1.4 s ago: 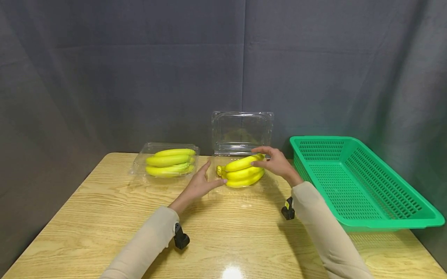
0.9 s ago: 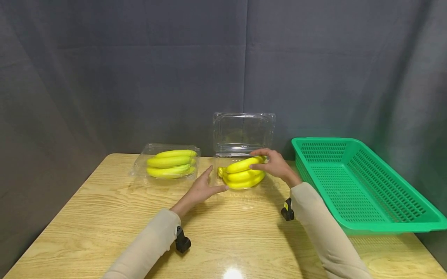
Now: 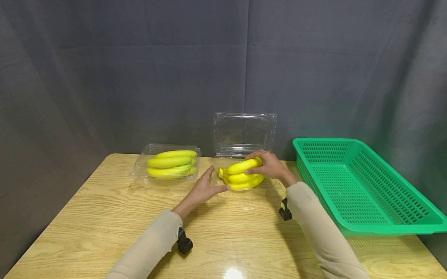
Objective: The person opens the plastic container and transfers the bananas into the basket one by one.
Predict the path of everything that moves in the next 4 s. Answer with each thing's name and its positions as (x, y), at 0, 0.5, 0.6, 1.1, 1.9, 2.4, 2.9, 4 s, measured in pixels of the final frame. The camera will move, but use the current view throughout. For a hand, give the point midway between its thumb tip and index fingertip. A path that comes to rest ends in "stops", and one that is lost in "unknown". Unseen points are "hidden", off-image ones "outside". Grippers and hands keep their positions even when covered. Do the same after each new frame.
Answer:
bunch of yellow bananas: (244, 174) (244, 175) (243, 175) (244, 173) (244, 167) (246, 165) (245, 162) (248, 157)
right hand: (245, 164) (244, 165) (244, 165) (246, 163) (246, 157) (248, 155) (248, 152) (251, 148)

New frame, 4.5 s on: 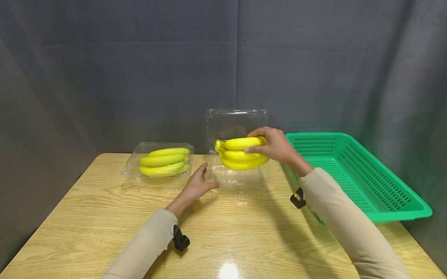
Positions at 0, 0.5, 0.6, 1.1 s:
right hand: (246, 144) (249, 147) (249, 148) (253, 150)

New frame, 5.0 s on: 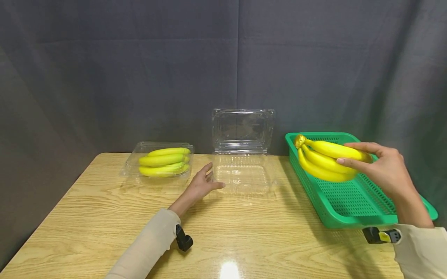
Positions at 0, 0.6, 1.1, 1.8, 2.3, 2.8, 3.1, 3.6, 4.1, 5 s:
bunch of yellow bananas: (330, 160) (336, 162) (342, 164) (348, 174) (349, 180) (348, 183) (347, 185) (345, 190) (345, 194) (345, 198)
right hand: (338, 152) (343, 155) (348, 157) (353, 166) (352, 172) (350, 174) (348, 177) (345, 180) (344, 183) (341, 187)

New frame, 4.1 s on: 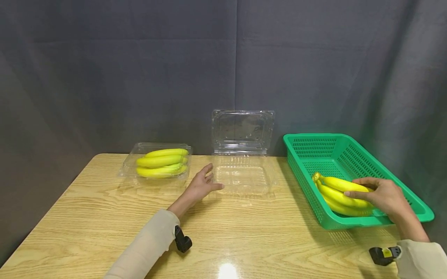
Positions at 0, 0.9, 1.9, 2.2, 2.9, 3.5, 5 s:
right hand: (343, 184) (340, 188) (343, 189) (343, 188) (343, 184) (346, 176) (346, 160)

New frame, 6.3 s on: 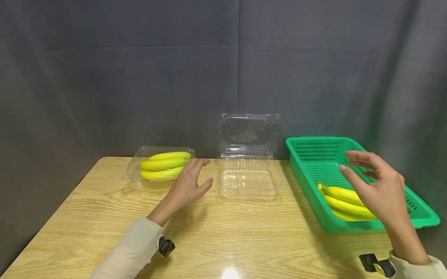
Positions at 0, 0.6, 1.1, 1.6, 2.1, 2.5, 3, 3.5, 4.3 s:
left hand: (213, 168) (205, 167) (200, 168) (194, 169) (190, 171) (185, 171) (179, 172) (176, 173) (169, 173)
right hand: (338, 160) (330, 159) (313, 158) (299, 157) (281, 157) (268, 157) (246, 159) (236, 162) (222, 166)

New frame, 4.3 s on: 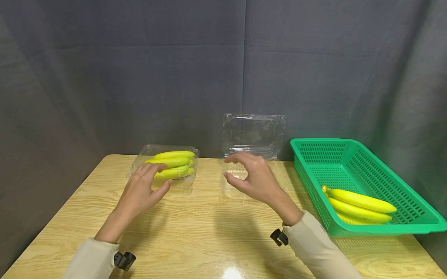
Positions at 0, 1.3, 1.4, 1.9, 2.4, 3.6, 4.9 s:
left hand: (173, 172) (156, 175) (155, 175) (151, 175) (145, 175) (140, 174) (137, 175)
right hand: (226, 166) (211, 169) (210, 169) (205, 171) (202, 173) (197, 173) (194, 176)

